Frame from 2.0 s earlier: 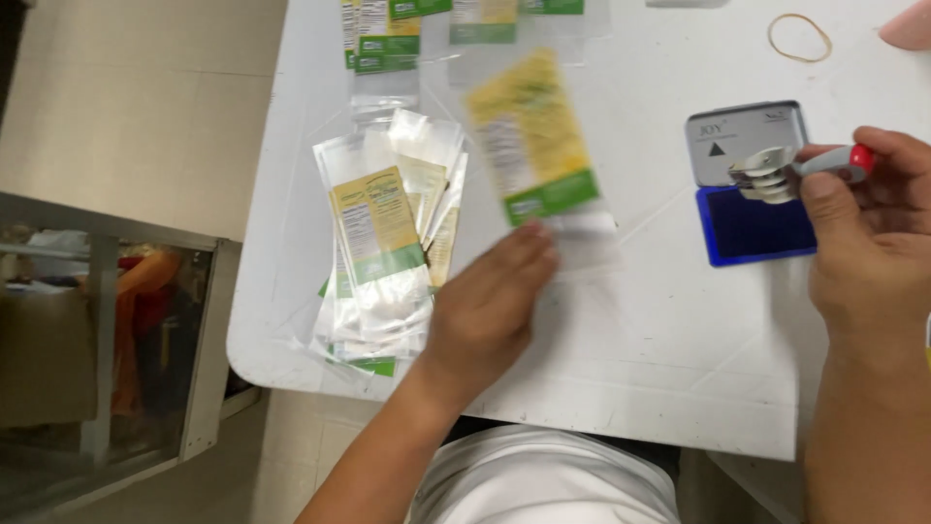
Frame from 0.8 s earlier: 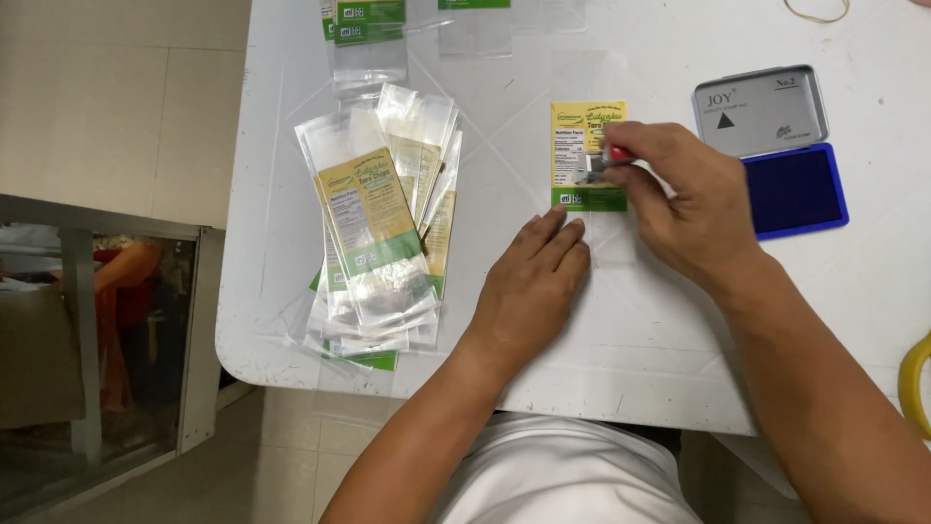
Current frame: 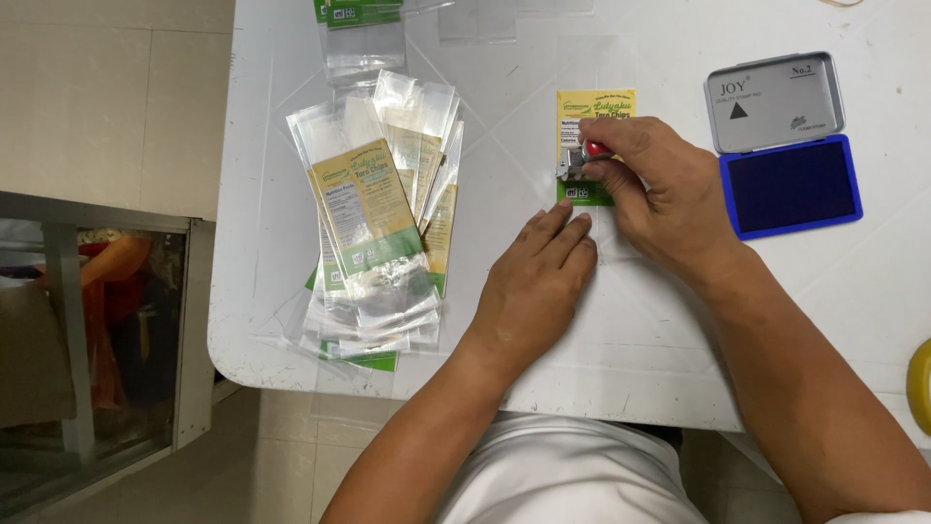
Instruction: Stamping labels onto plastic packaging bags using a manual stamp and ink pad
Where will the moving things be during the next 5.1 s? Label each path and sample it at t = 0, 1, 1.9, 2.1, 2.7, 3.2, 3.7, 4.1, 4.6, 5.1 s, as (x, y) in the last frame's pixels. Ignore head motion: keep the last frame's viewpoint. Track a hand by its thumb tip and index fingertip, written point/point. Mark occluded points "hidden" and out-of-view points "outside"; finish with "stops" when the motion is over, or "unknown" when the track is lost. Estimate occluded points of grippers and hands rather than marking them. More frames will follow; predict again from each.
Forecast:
gray date stamp with red-tipped handle: (582, 159) (609, 145) (801, 135) (790, 138) (791, 146) (788, 144) (925, 133) (844, 164) (629, 154) (604, 155)
clear bag with yellow-green label: (595, 147) (595, 147) outside outside outside stops
clear bag with yellow-green label: (365, 210) (365, 210) (365, 210) (365, 210) (365, 210) (368, 233) (453, 141) (601, 152) (607, 146) (607, 146)
left hand: (579, 255)/(588, 244) (574, 257)/(592, 244) outside outside (409, 342)/(388, 259) (356, 366)/(372, 347) (448, 304)/(476, 289) (565, 266)/(595, 259) (591, 255)/(592, 253) (590, 254)/(592, 251)
right hand: (592, 158)/(581, 128) (630, 144)/(628, 100) (816, 145)/(862, 89) (805, 146)/(845, 94) (808, 147)/(851, 98) (811, 142)/(850, 95) outside (863, 174)/(883, 133) (637, 161)/(634, 121) (618, 156)/(605, 119)

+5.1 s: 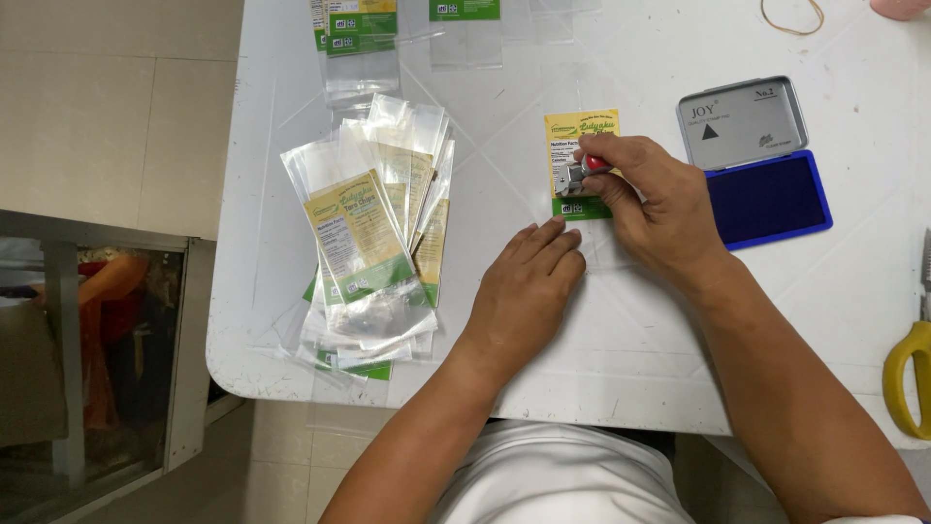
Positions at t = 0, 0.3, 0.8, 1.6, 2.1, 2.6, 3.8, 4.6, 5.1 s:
gray date stamp with red-tipped handle: (580, 172) (575, 178) (577, 181) (859, 96) (836, 92) (826, 97) (795, 182) (611, 160) (610, 145)
clear bag with yellow-green label: (583, 164) (583, 164) (583, 164) outside outside outside outside hidden hidden
clear bag with yellow-green label: (358, 236) (358, 236) (358, 236) (358, 236) (358, 236) (362, 210) (611, 203) (590, 154) (592, 144)
left hand: (573, 265)/(574, 262) (571, 263)/(575, 262) (574, 265)/(577, 262) outside outside (433, 243)/(439, 200) (533, 287)/(562, 274) (562, 254)/(570, 226) (589, 254)/(595, 229)
right hand: (593, 173)/(580, 139) (584, 177)/(573, 147) (583, 180)/(574, 152) (887, 94)/(930, 53) (858, 97)/(901, 51) (847, 101)/(893, 56) (811, 186)/(824, 146) (624, 162)/(621, 123) (618, 149)/(619, 111)

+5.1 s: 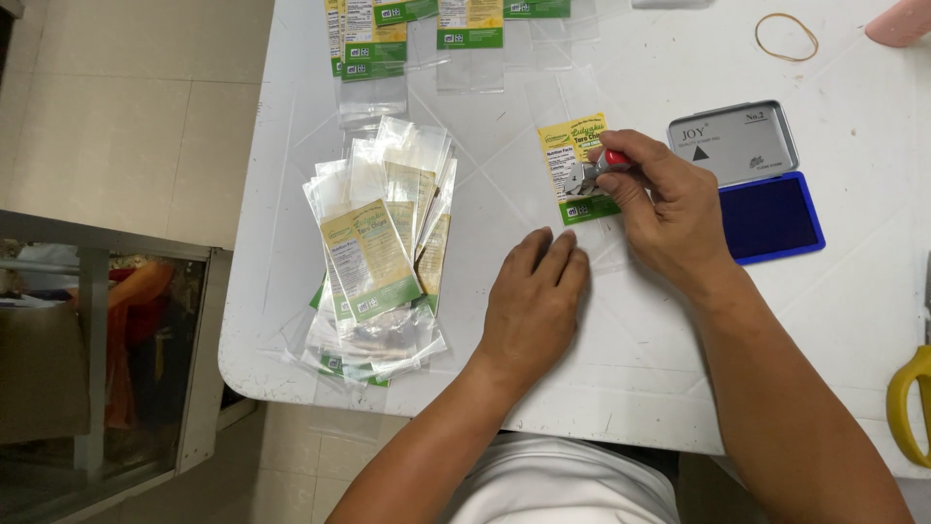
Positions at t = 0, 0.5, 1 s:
gray date stamp with red-tipped handle: (596, 170) (590, 172) (572, 173)
left hand: (580, 273)/(585, 249) (599, 285)/(578, 263) (591, 286)/(575, 266)
right hand: (604, 174)/(603, 139) (596, 174)/(590, 143) (582, 174)/(572, 146)

